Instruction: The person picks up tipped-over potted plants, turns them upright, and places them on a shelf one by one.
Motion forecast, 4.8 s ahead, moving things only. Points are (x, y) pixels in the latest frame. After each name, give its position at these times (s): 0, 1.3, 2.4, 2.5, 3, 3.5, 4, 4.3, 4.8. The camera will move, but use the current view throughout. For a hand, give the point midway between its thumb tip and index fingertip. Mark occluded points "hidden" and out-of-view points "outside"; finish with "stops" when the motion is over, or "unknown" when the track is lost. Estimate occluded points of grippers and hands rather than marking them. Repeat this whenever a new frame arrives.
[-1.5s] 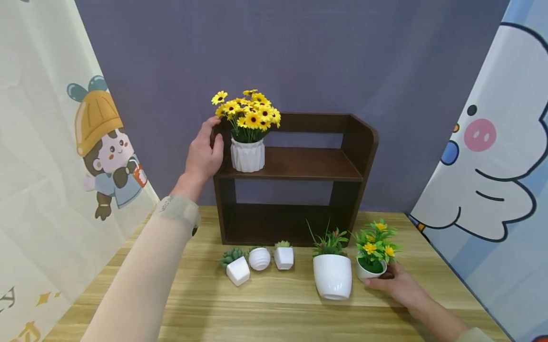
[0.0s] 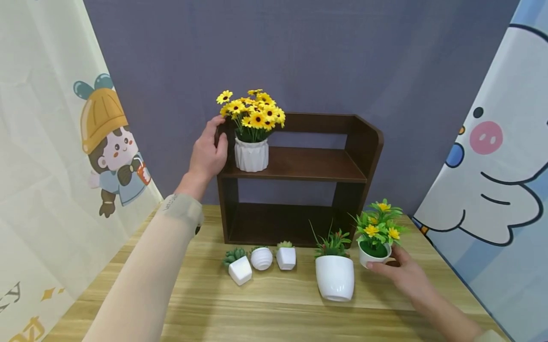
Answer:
small white pot with yellow flowers and green leaves: hidden (342, 193) (312, 157) (311, 157) (308, 152) (302, 149) (297, 148) stops

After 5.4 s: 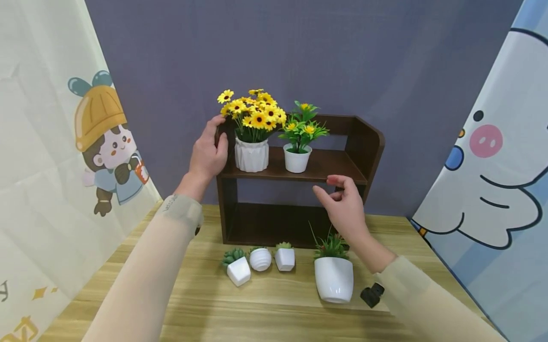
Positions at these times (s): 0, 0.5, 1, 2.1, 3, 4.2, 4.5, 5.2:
round white pot with pink flowers: (334, 271) (334, 271) (334, 271) (337, 271) (338, 270) (340, 265) (341, 263) (341, 260)
right hand: (325, 183) (342, 227) (356, 268) (349, 279) (344, 277) stops

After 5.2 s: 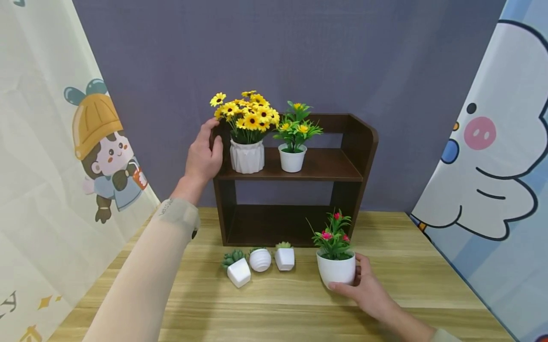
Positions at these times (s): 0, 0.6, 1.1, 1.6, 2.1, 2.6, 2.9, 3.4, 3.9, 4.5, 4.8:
round white pot with pink flowers: (336, 256) (336, 255) (335, 254) (334, 253) (333, 253) (333, 253) (333, 253) (333, 253) (335, 250) (342, 238) (345, 226)
right hand: (345, 271) (345, 269) (343, 268) (341, 268) (340, 266) (341, 265) (339, 265) (338, 264) (341, 262) (347, 252) (350, 241)

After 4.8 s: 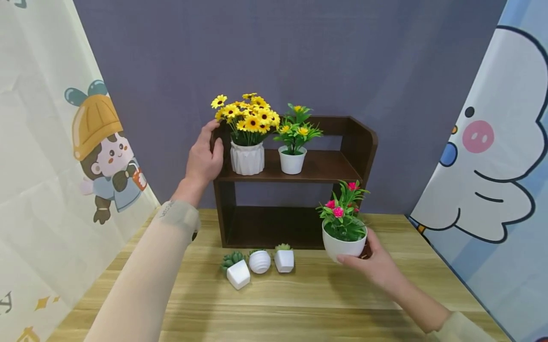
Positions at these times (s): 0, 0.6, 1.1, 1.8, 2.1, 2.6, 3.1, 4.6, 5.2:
round white pot with pink flowers: (344, 228) (349, 205) (353, 183) (348, 160) (347, 154) (342, 150) (340, 147) stops
right hand: (349, 242) (353, 221) (356, 199) (351, 174) (350, 169) (346, 166) (343, 163) (342, 162) (346, 174)

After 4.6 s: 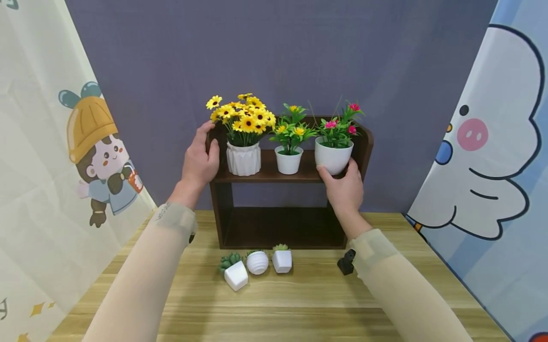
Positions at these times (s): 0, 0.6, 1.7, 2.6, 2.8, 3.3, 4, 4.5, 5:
right hand: (339, 161) (342, 174) (316, 265) (289, 266) (288, 266) (285, 263) (290, 263) (293, 268) (296, 272)

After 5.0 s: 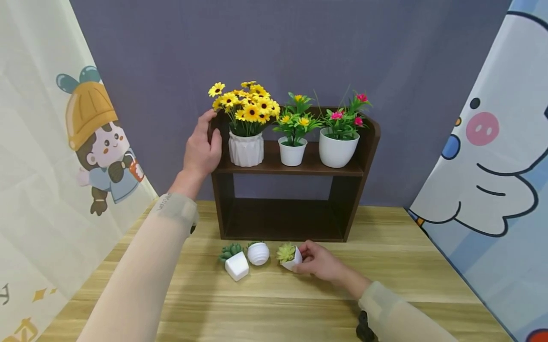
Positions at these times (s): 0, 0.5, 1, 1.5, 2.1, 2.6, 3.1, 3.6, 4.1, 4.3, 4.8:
light green succulent in small white angular pot: (290, 256) (291, 256) (291, 256) (292, 256) (293, 256) (296, 254) (311, 243) (322, 236) (326, 232) stops
right hand: (297, 265) (298, 265) (297, 267) (298, 265) (297, 263) (301, 259) (316, 248) (327, 240) (332, 237) (332, 235) (335, 233)

